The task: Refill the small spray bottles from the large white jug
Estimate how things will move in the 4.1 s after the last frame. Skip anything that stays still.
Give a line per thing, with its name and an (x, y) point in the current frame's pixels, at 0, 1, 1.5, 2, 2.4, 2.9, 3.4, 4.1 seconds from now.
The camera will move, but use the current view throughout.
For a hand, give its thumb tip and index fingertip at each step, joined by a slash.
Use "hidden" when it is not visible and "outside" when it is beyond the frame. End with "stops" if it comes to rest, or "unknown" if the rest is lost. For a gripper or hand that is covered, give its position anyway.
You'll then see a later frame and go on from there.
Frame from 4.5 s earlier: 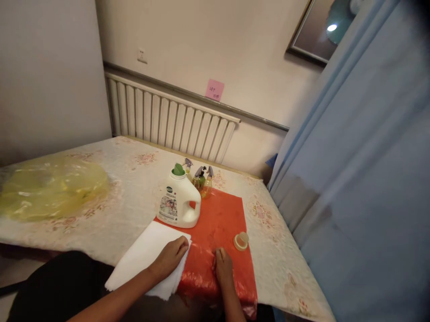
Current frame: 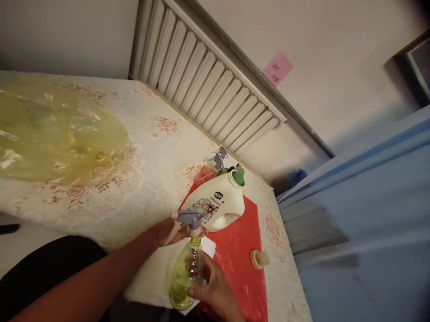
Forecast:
clear yellow spray bottle: (186, 273) (190, 272) (193, 273) (200, 273) (201, 272) (201, 270) (205, 270) (216, 278)
grey and pink trigger spray head with tube: (190, 219) (189, 203) (186, 199) (185, 198) (185, 201) (186, 204) (185, 201) (178, 209)
left hand: (183, 219)/(199, 227) (191, 211)/(198, 213) (188, 206)/(196, 209) (187, 205)/(196, 205) (189, 208)/(196, 209) (190, 210)/(199, 210) (190, 208)/(197, 205) (186, 214)/(193, 208)
right hand: (185, 297)/(188, 253) (189, 292)/(192, 250) (196, 292)/(197, 248) (202, 292)/(204, 248) (200, 292)/(203, 247) (202, 290)/(203, 247) (205, 290)/(206, 249) (215, 296)/(215, 256)

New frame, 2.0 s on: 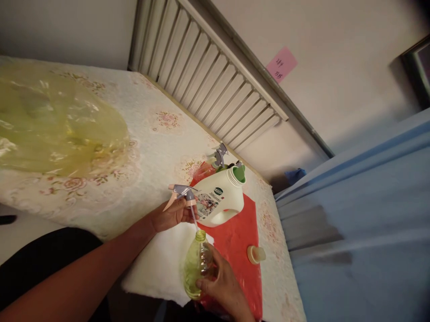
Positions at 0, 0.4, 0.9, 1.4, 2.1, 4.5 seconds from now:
clear yellow spray bottle: (198, 267) (198, 265) (199, 264) (202, 264) (214, 272) outside
grey and pink trigger spray head with tube: (184, 193) (185, 196) (186, 199) (184, 195) (177, 203) (238, 224)
left hand: (187, 199)/(195, 200) (188, 203)/(195, 204) (190, 205)/(198, 205) (189, 202)/(196, 200) (185, 208)/(192, 203) (244, 232)/(240, 232)
right hand: (199, 285)/(202, 242) (198, 285)/(201, 242) (200, 283)/(201, 241) (202, 283)/(204, 244) (212, 289)/(213, 251) outside/(249, 295)

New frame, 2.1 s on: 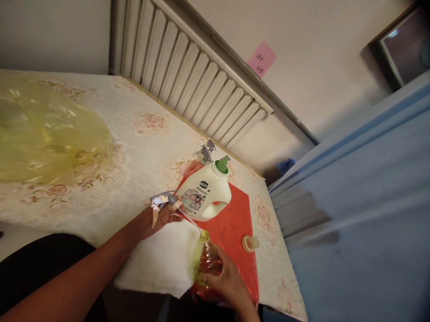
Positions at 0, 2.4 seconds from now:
clear yellow spray bottle: (204, 262) (246, 305)
grey and pink trigger spray head with tube: (163, 200) (231, 216)
left hand: (171, 205)/(179, 199) (236, 224)/(232, 225)
right hand: (203, 277)/(204, 243) outside/(242, 281)

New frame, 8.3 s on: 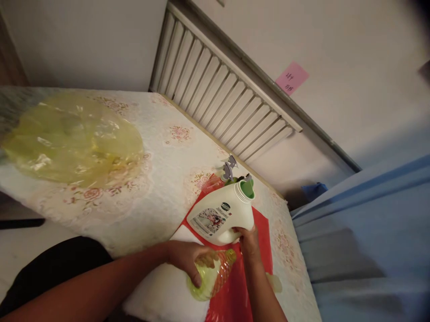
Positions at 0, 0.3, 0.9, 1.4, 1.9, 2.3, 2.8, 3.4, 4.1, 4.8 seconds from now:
large white jug with green spout: (222, 214) (221, 209) (239, 195) (294, 237) (298, 284) (283, 298) (271, 300) (266, 298) (268, 298) (271, 298)
clear yellow spray bottle: (212, 272) (211, 274) (212, 275) (217, 252) (214, 224) stops
right hand: (237, 225)/(238, 226) (235, 219)/(237, 218) (253, 207)/(257, 206) (319, 246)/(325, 253) (322, 285)/(331, 296) (307, 301)/(307, 301) (288, 297)/(285, 269) (285, 292)/(278, 261) (284, 283)/(275, 257) (284, 279)/(276, 254)

